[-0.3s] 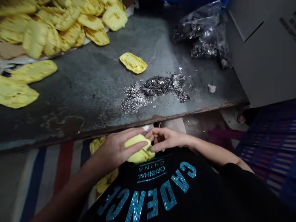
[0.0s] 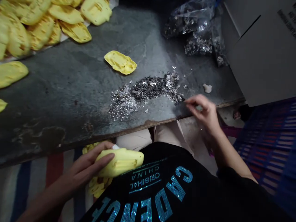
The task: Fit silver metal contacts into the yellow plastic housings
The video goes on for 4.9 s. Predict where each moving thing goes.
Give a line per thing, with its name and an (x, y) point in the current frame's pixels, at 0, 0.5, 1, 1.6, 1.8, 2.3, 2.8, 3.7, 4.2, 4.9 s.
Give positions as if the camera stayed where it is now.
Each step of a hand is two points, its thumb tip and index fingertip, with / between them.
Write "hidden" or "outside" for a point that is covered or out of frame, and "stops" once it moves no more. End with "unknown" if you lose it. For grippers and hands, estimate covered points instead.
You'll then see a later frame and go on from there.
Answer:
yellow plastic housing: (119, 162) (137, 131) (111, 151) (98, 164) (100, 163) (101, 163) (70, 190) hidden (80, 213) (69, 205)
small silver metal contact: hidden (183, 90) (152, 123) (151, 126) (152, 126) (154, 126) (154, 129) hidden hidden hidden
left hand: (114, 149)/(118, 148) (135, 131)/(129, 130) (136, 140)/(132, 139) (136, 143)/(132, 143) (138, 143)/(134, 143) (136, 144)/(133, 143) (141, 148)/(135, 147) (167, 188)/(157, 146) (168, 209)/(169, 142) (128, 142)/(131, 138)
right hand: (185, 104)/(183, 106) (184, 92)/(181, 93) (158, 126)/(152, 127) (157, 127)/(150, 130) (157, 127)/(152, 130) (162, 129)/(151, 130) (161, 130)/(150, 132) (165, 135)/(163, 126) (171, 144)/(170, 129) (143, 154)/(143, 139)

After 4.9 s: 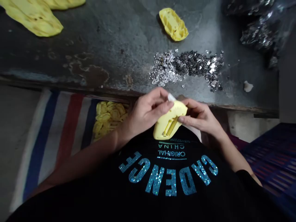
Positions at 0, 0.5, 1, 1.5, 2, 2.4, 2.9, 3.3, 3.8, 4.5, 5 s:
yellow plastic housing: (170, 121) (150, 103) (159, 104) (171, 111) (172, 113) (173, 113) (173, 113) (172, 112) (176, 114) (182, 115) (169, 111)
small silver metal contact: hidden (188, 88) (187, 90) (181, 114) (182, 110) (181, 109) (181, 110) (185, 107) hidden hidden hidden
left hand: (174, 104)/(170, 103) (145, 102)/(145, 89) (150, 100)/(155, 90) (164, 107)/(168, 96) (169, 110)/(172, 98) (173, 112)/(175, 99) (174, 112)/(175, 99) (169, 107)/(172, 98) (179, 120)/(179, 101) (176, 137)/(180, 117) (156, 114)/(165, 97)
right hand: (179, 121)/(179, 109) (185, 93)/(185, 90) (185, 89)/(188, 94) (179, 115)/(185, 118) (179, 111)/(186, 112) (177, 114)/(187, 112) (178, 111)/(185, 113) (185, 110)/(185, 111) (181, 112)/(182, 95) (187, 112)/(188, 95) (189, 79)/(188, 80)

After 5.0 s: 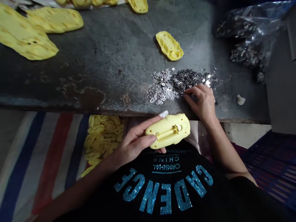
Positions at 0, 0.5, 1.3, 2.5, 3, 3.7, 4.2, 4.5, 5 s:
yellow plastic housing: (168, 131) (166, 126) (169, 127) (177, 126) (195, 138) (113, 139) hidden hidden hidden
yellow plastic housing: (169, 46) (169, 46) (169, 46) (169, 46) (169, 46) (169, 46) (169, 46) (170, 40) (158, 33)
small silver metal contact: hidden (186, 99) (181, 125) hidden hidden hidden hidden hidden hidden
left hand: (155, 136)/(164, 116) (158, 130)/(162, 110) (167, 132)/(166, 111) (177, 146)/(179, 118) (198, 172)/(196, 124) (106, 149)/(108, 145) (118, 80)/(121, 74) (174, 57)/(176, 47) (154, 32)/(151, 32)
right hand: (185, 94)/(185, 95) (186, 100)/(183, 100) (184, 128)/(182, 127) (181, 130)/(183, 110) (193, 136)/(200, 111) (224, 166)/(224, 146) unknown

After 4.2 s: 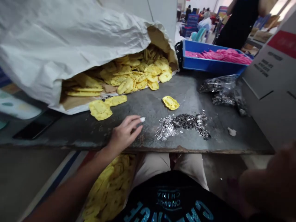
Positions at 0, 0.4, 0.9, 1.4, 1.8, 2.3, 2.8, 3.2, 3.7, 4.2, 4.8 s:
yellow plastic housing: (171, 103) (172, 99) (164, 101) (177, 156) (178, 157) (181, 151) (179, 153) (181, 153) (180, 152) (180, 156) (178, 159)
small silver metal contact: hidden hidden hidden hidden hidden (205, 140) (205, 140) (205, 140) (204, 142) (191, 149) (185, 154)
left hand: (141, 124)/(143, 120) (175, 106)/(177, 100) (162, 100)/(161, 98) (174, 149)/(173, 139) (176, 153)/(175, 147) (179, 150)/(177, 145) (179, 151)/(177, 146) (181, 151)/(179, 145) (180, 150)/(178, 146) (179, 152)/(180, 145) (179, 155)/(181, 148)

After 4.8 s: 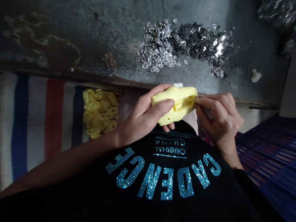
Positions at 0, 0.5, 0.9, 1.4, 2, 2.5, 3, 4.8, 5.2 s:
yellow plastic housing: (174, 105) (173, 103) (173, 103) (173, 104) (175, 105) (190, 118) (196, 124) hidden (154, 95)
small silver metal contact: (195, 98) (190, 97) (189, 97) (190, 96) hidden hidden hidden hidden hidden
left hand: (177, 98)/(178, 89) (174, 95)/(176, 88) (174, 96)/(176, 88) (176, 98)/(176, 88) (179, 100)/(179, 87) (189, 153)/(192, 95) (186, 165)/(202, 113) unknown
right hand: (197, 104)/(192, 103) (200, 105)/(193, 99) (199, 105)/(192, 98) (198, 101)/(191, 97) (198, 100)/(196, 90) (196, 111)/(202, 94) (203, 115)/(212, 99) (181, 62)/(179, 63) (190, 76)/(187, 75)

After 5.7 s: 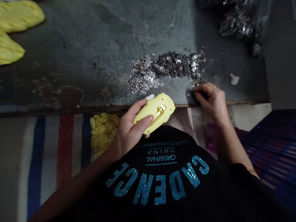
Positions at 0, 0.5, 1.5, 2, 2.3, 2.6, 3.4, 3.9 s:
yellow plastic housing: (154, 113) (155, 113) (157, 114) (160, 114) (162, 115) (159, 119) (161, 122) (161, 121)
small silver metal contact: (189, 94) (190, 99) (194, 103) (197, 106) (176, 114) (167, 114) (168, 116) (166, 115)
left hand: (153, 117)/(151, 100) (156, 114)/(153, 99) (152, 110)/(156, 99) (156, 110)/(159, 102) (156, 111)/(161, 106) (155, 117)/(160, 109) (159, 120)/(162, 114) (160, 120)/(161, 112)
right hand: (196, 94)/(192, 94) (194, 102)/(193, 104) (197, 105)/(196, 107) (198, 107)/(201, 107) (175, 116)/(180, 116) (164, 117)/(171, 116) stops

